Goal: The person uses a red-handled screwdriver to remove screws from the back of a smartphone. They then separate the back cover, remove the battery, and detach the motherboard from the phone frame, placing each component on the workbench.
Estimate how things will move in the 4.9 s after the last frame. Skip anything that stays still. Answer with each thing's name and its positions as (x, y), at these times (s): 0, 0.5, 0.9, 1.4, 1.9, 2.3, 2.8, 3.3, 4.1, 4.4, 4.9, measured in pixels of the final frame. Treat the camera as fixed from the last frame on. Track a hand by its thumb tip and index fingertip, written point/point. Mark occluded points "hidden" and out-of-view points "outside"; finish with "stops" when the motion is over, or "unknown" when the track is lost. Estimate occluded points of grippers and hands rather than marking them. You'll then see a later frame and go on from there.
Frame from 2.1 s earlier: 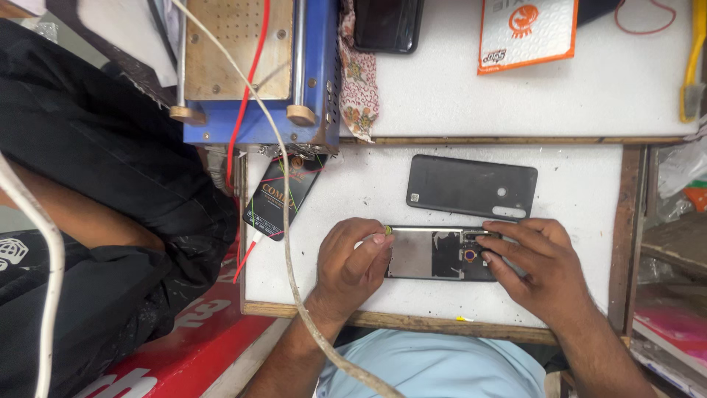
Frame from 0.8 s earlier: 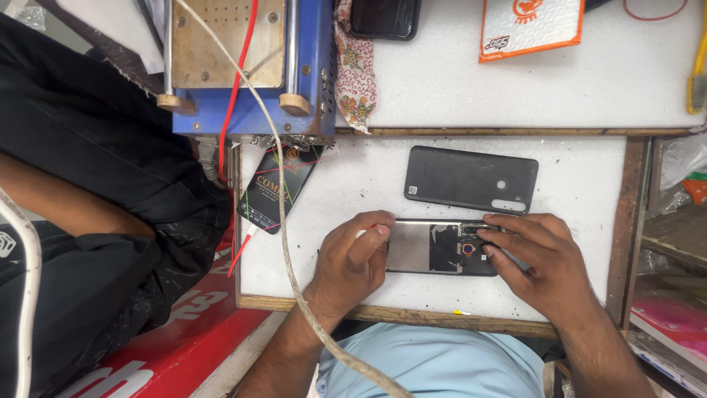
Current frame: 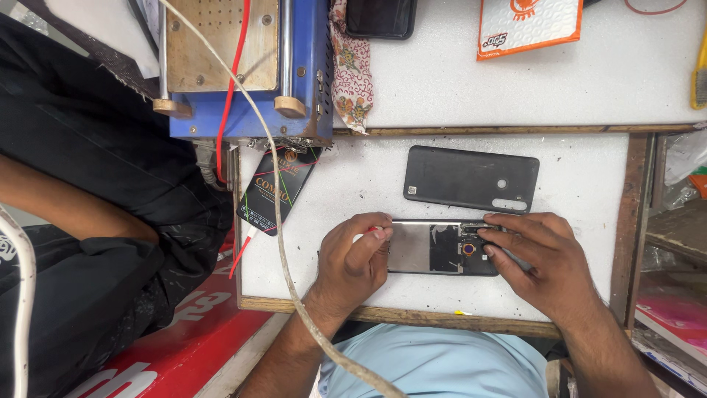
red-handled screwdriver: (367, 233) (363, 235) (381, 237) (384, 241) (381, 238) (379, 235) (377, 232) (370, 229) (383, 233) (370, 233) (356, 236)
left hand: (389, 230)/(380, 231) (390, 230)/(376, 231) (379, 247)/(393, 241) (386, 249)/(399, 242) (375, 247)/(386, 239) (375, 257)/(384, 240) (388, 242)/(373, 222) (389, 232)/(365, 215) (391, 239)/(380, 227) (384, 241)/(370, 221) (375, 233)/(348, 213)

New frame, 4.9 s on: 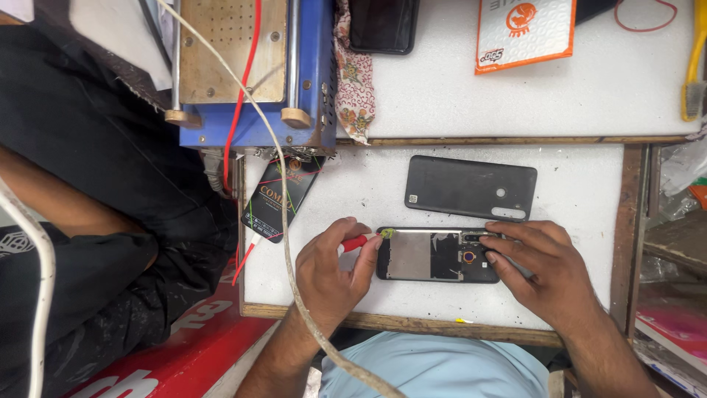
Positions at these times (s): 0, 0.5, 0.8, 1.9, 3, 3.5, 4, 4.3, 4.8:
red-handled screwdriver: (358, 242) (448, 261) (418, 253) (356, 264) (385, 275) (384, 271) (383, 268) (373, 276) (361, 276)
left hand: (377, 240)/(351, 219) (466, 275)/(444, 242) (432, 262)/(408, 236) (369, 258)/(344, 248) (375, 290)/(385, 283) (387, 281)/(386, 260) (389, 279)/(380, 261) (386, 276)/(369, 267) (378, 273)/(356, 259)
right hand: (490, 260)/(485, 242) (486, 273)/(484, 247) (495, 261)/(493, 247) (499, 252)/(501, 240) (494, 238)/(475, 203) (417, 290)/(411, 267) (408, 280)/(404, 258) stops

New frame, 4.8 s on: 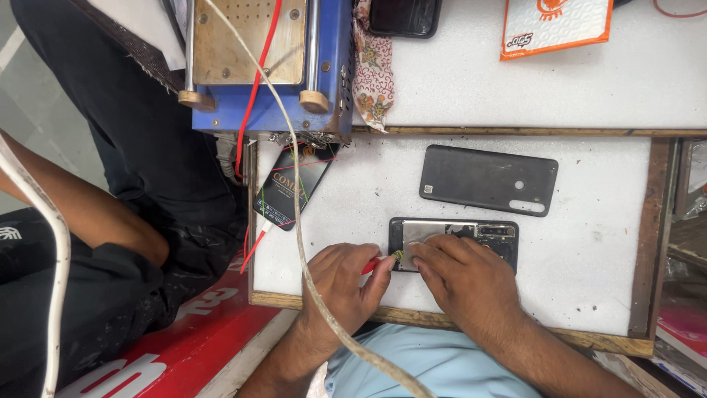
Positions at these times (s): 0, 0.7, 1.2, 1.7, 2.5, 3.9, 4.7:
red-handled screwdriver: (374, 263) (381, 266) (385, 268) (371, 285) (396, 301) (390, 274) (391, 278)
left hand: (391, 261)/(370, 246) (396, 279)/(402, 263) (399, 272)/(381, 256) (386, 284)/(367, 267) (405, 313)/(410, 299) (388, 285)/(381, 268) (404, 283)/(385, 270)
right hand: (418, 268)/(415, 249) (418, 271)/(416, 247) (416, 274)/(413, 252) (419, 264)/(412, 245) (492, 188)/(484, 180) (418, 282)/(416, 262) (417, 282)/(414, 261)

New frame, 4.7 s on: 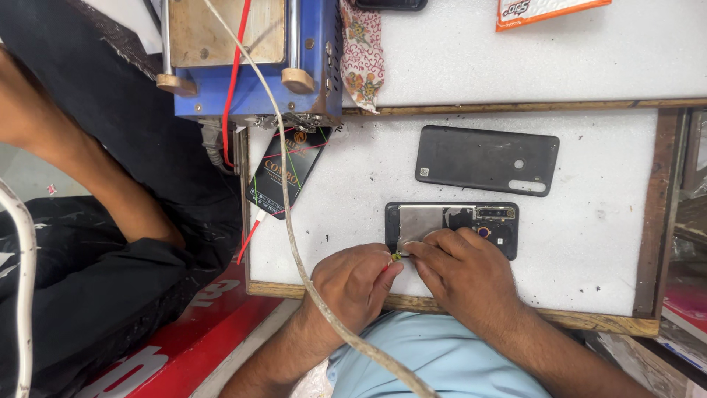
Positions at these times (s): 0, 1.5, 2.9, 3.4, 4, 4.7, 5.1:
red-handled screwdriver: (388, 263) (393, 259) (392, 259) (402, 284) (393, 272) (394, 267) (389, 265)
left hand: (401, 268)/(381, 255) (403, 282)/(390, 271) (382, 271)/(382, 264) (409, 306)/(422, 291) (401, 290)/(405, 274) (403, 285)/(412, 266) (393, 280)/(402, 271)

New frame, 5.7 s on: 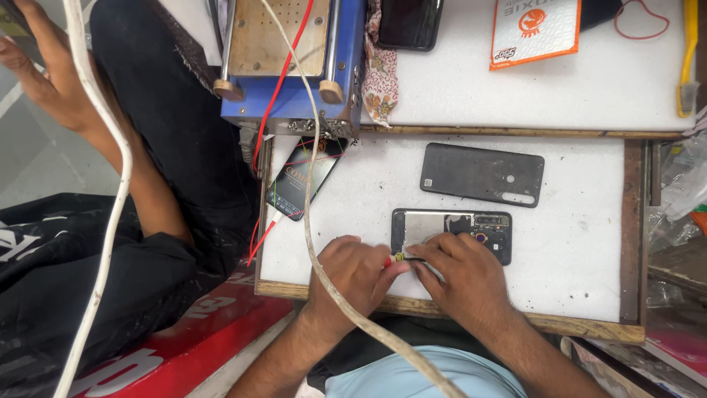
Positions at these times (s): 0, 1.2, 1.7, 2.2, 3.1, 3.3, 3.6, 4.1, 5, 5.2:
red-handled screwdriver: (390, 261) (431, 214) (455, 201) (483, 217) (490, 213) (485, 215) (478, 217) (468, 219) (480, 233) (458, 216)
left hand: (403, 269)/(391, 247) (448, 219)/(431, 185) (468, 204)/(458, 171) (485, 225)/(484, 201) (478, 232)/(505, 216) (487, 235)/(494, 207) (486, 232)/(495, 203) (482, 230)/(479, 197) (492, 252)/(486, 218) (481, 227)/(465, 191)
right hand: (418, 270)/(414, 250) (511, 213)/(497, 191) (513, 233)/(509, 214) (505, 240)/(509, 221) (503, 250)/(504, 235) (499, 254)/(503, 239) (502, 250)/(505, 236) (501, 252)/(508, 228) (495, 261)/(505, 243) (507, 244)/(512, 235)

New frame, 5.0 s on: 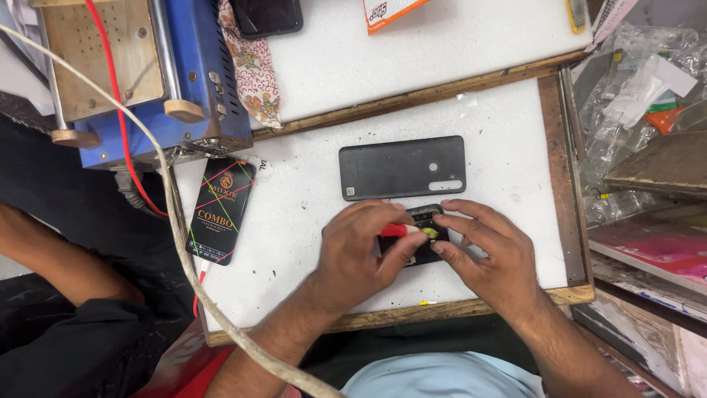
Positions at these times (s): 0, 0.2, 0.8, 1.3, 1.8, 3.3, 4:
red-handled screwdriver: (399, 230) (371, 218) (384, 256) (402, 270) (396, 262) (388, 263) (428, 268)
left hand: (421, 244)/(395, 216) (402, 220)/(368, 190) (405, 258)/(381, 232) (416, 272)/(424, 257) (424, 270)/(413, 247) (416, 262)/(408, 248) (430, 283)/(451, 269)
right hand: (436, 245)/(441, 223) (444, 224)/(446, 213) (468, 223)/(460, 206) (448, 277)/(441, 253) (443, 273)/(438, 252) (453, 266)/(447, 247) (451, 269)/(446, 249)

